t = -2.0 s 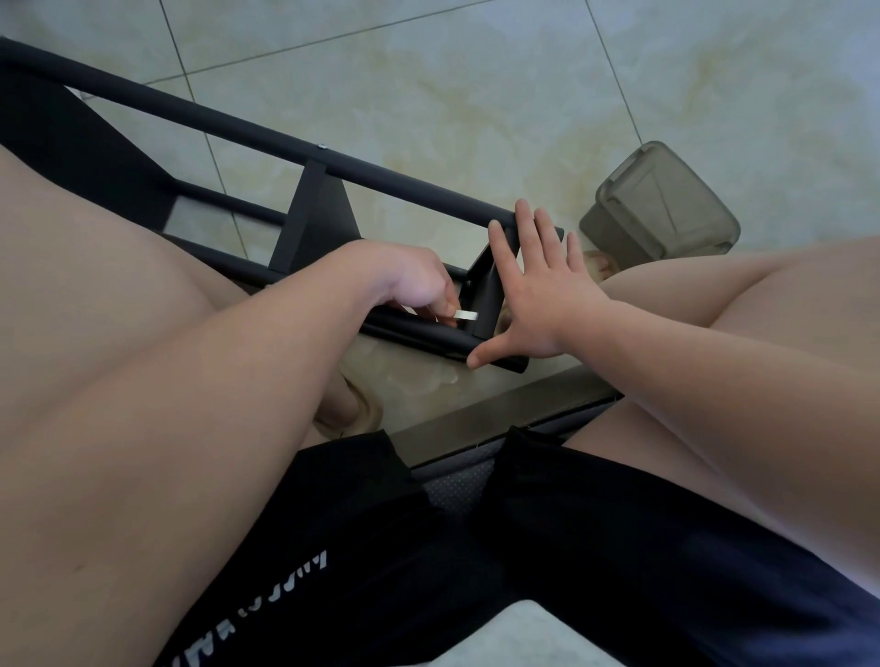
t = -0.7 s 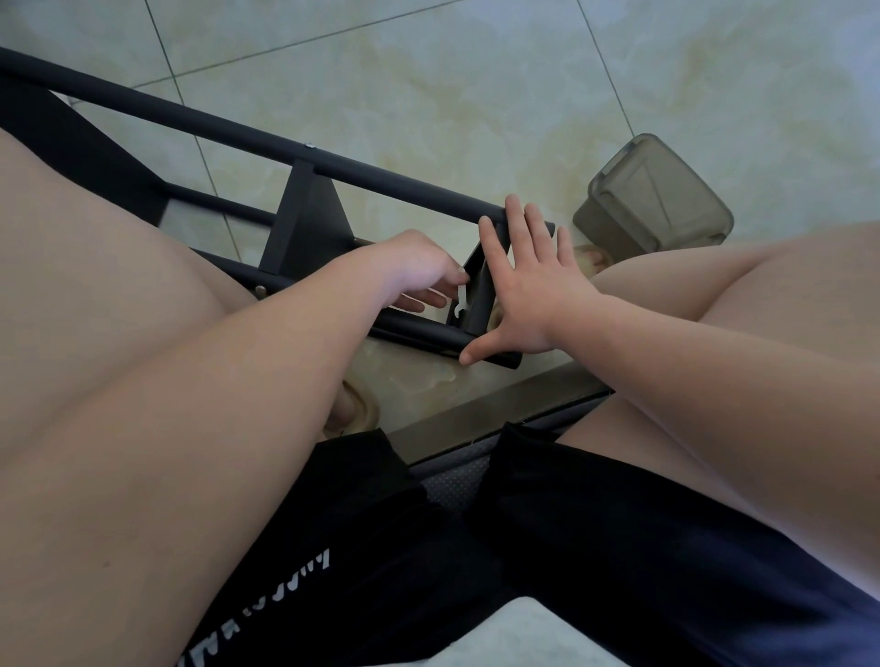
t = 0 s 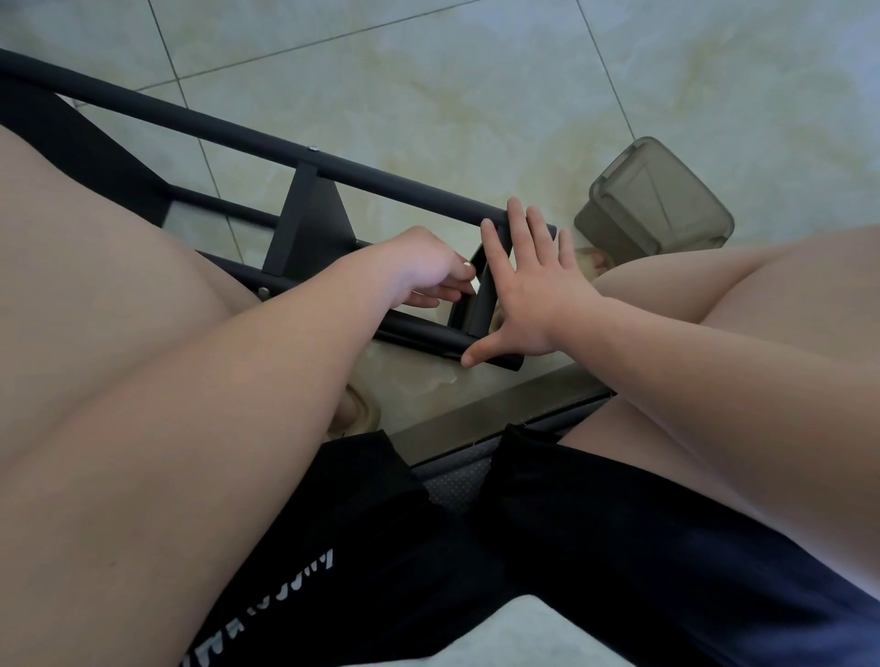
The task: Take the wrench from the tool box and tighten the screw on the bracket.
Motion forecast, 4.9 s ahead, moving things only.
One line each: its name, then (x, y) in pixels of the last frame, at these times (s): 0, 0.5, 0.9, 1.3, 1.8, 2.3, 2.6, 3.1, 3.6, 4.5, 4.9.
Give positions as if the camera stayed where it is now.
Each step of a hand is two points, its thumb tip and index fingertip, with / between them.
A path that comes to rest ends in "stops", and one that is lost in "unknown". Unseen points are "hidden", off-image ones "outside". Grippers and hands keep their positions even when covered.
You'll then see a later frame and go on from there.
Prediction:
small silver wrench: (472, 281) (472, 288) (473, 287) (472, 279) (473, 289) (469, 293) (465, 298) (460, 310) (458, 317) (437, 131) (404, 10)
black metal shelf rack: (305, 228) (306, 229) (307, 229) (306, 230) (306, 229) (306, 230) (307, 229) (305, 232) (305, 234) (292, 175) (279, 101)
left hand: (468, 266)/(471, 273) (471, 277)/(471, 284) (474, 269)/(474, 283) (469, 258)/(474, 266) (475, 278)/(473, 283) (467, 278)/(467, 291) (457, 280)/(463, 291) (446, 300)/(453, 312) (442, 313)/(446, 320) (412, 110)/(416, 116) outside
right hand: (454, 361)/(488, 216) (453, 361)/(488, 215) (454, 362)/(487, 216) (454, 361)/(488, 216) (454, 361)/(488, 216) (454, 361)/(488, 216) (454, 362)/(487, 215) (453, 361)/(488, 216) (455, 361)/(488, 215) (459, 282)/(499, 128) (455, 139)/outside

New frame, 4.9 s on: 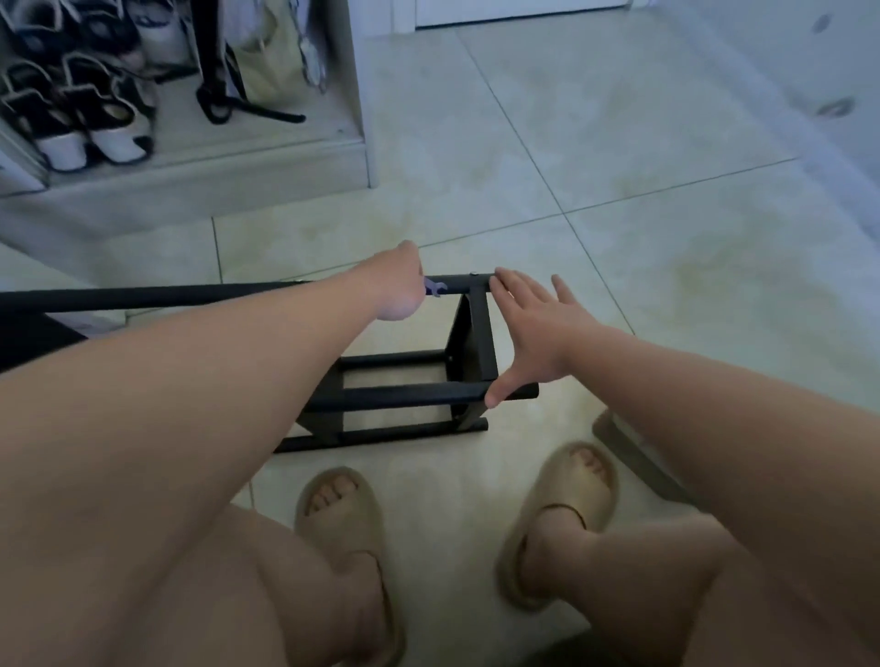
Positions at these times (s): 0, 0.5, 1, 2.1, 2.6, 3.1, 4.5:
small silver wrench: (430, 286) (404, 235) (436, 255) (432, 403) (426, 417) (430, 390) (445, 378)
black metal shelf rack: (309, 366) (303, 313) (319, 314) (330, 321) (325, 328) (329, 330) (332, 335)
left hand: (410, 276)/(407, 273) (389, 223)/(385, 231) (422, 241)/(420, 245) (421, 390)/(422, 394) (415, 406)/(411, 410) (426, 391)/(420, 383) (444, 370)/(445, 374)
right hand: (477, 406)/(493, 270) (441, 252)/(451, 226) (468, 288)/(495, 251) (463, 418)/(472, 355) (449, 428)/(455, 328) (449, 425)/(452, 338) (448, 424)/(453, 338)

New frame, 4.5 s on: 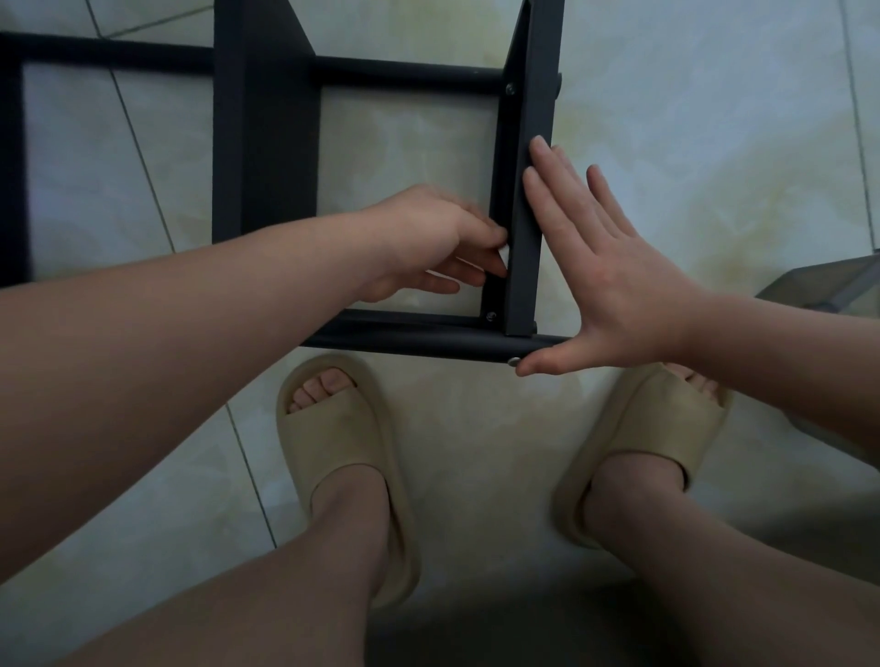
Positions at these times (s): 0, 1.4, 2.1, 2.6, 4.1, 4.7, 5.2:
small silver wrench: (503, 252) (500, 270) (488, 285) (479, 302) (499, 259) (497, 264) (495, 269)
left hand: (505, 235)/(505, 243) (497, 254)/(504, 267) (469, 274)/(478, 284) (450, 306)/(460, 316) (502, 242)/(507, 250) (496, 250)/(499, 255) (494, 257)/(496, 265)

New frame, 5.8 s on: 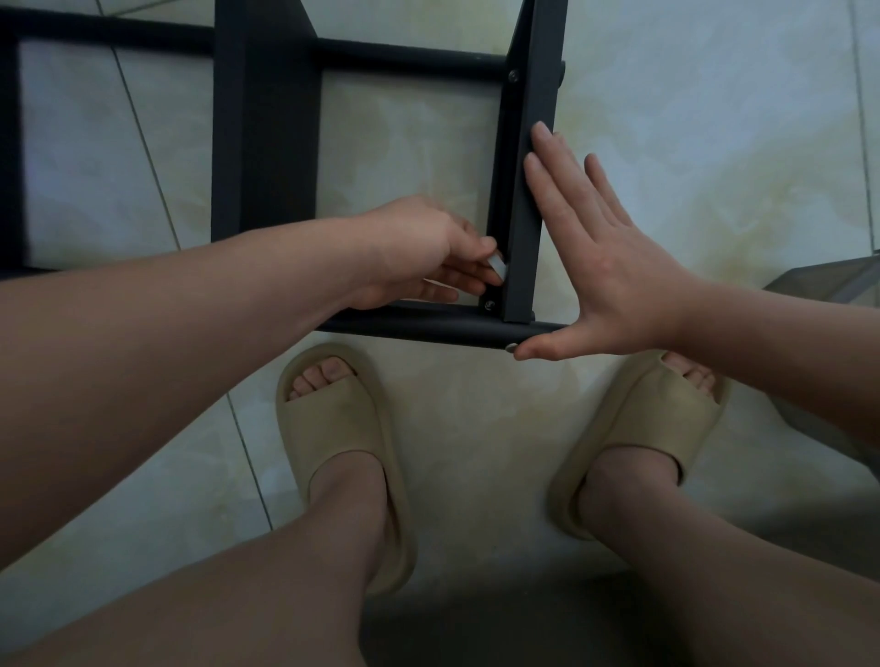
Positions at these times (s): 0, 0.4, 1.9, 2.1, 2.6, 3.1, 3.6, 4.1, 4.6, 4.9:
small silver wrench: (495, 263) (490, 272) (487, 284) (493, 270) (499, 240) (499, 255) (496, 258) (495, 259) (492, 265) (488, 271)
left hand: (494, 248)/(497, 261) (477, 259)/(486, 269) (482, 262)/(495, 264) (491, 261)/(497, 260) (495, 224)/(500, 226) (497, 236)/(500, 239) (489, 244)/(494, 253) (486, 246)/(493, 256) (483, 250)/(490, 257) (471, 259)/(479, 265)

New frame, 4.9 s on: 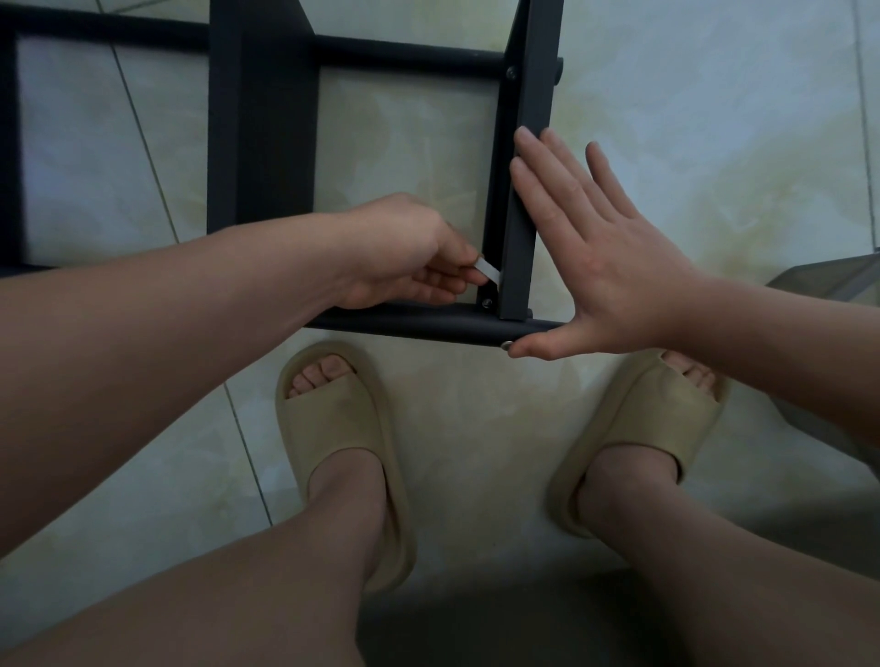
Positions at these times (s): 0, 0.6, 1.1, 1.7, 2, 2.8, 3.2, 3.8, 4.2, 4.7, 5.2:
small silver wrench: (487, 270) (479, 287) (479, 296) outside outside (528, 167) (503, 480) (474, 590) (458, 613) outside (515, 600)
black metal shelf rack: (263, 133) (262, 135) (261, 138) (244, 131) (245, 142) (159, 283) (56, 453) (150, 559) (145, 599) (134, 591) (161, 531)
left hand: (470, 257)/(478, 263) (456, 289)/(463, 299) (457, 301)/(459, 308) outside outside (443, 110)/(441, 115) (366, 516)/(378, 523) (408, 602)/(424, 572) (395, 626)/(399, 586) (438, 654)/outside (498, 581)/(497, 572)
right hand: (498, 328)/(525, 155) (496, 330)/(523, 156) (497, 331)/(524, 157) (524, 88)/outside (521, 53)/outside (623, 350)/(710, 244) (608, 553)/(648, 513) outside/(574, 651) outside/(668, 589) outside/(666, 527) outside/(654, 499)

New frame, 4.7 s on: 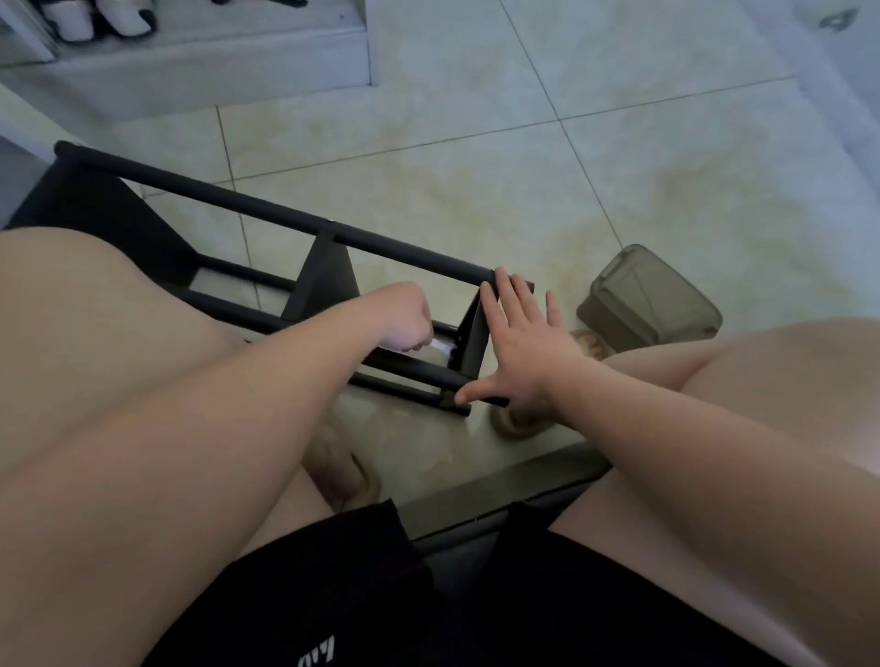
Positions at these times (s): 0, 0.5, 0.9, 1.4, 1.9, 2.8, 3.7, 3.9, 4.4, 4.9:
small silver wrench: (439, 345) (450, 339) (463, 338) (467, 328) (465, 326) (465, 327) (461, 335) (458, 337) (451, 348) (448, 356)
black metal shelf rack: (319, 292) (331, 270) (334, 268) (332, 275) (332, 274) (332, 274) (331, 273) (331, 274) stops
left hand: (419, 338)/(418, 352) (441, 326)/(441, 330) (462, 331)/(463, 334) (466, 315)/(467, 325) (462, 313)/(466, 317) (465, 313)/(467, 325) (454, 321)/(460, 333) (449, 324)/(456, 334) (438, 340)/(444, 350) (431, 354)/(438, 356)

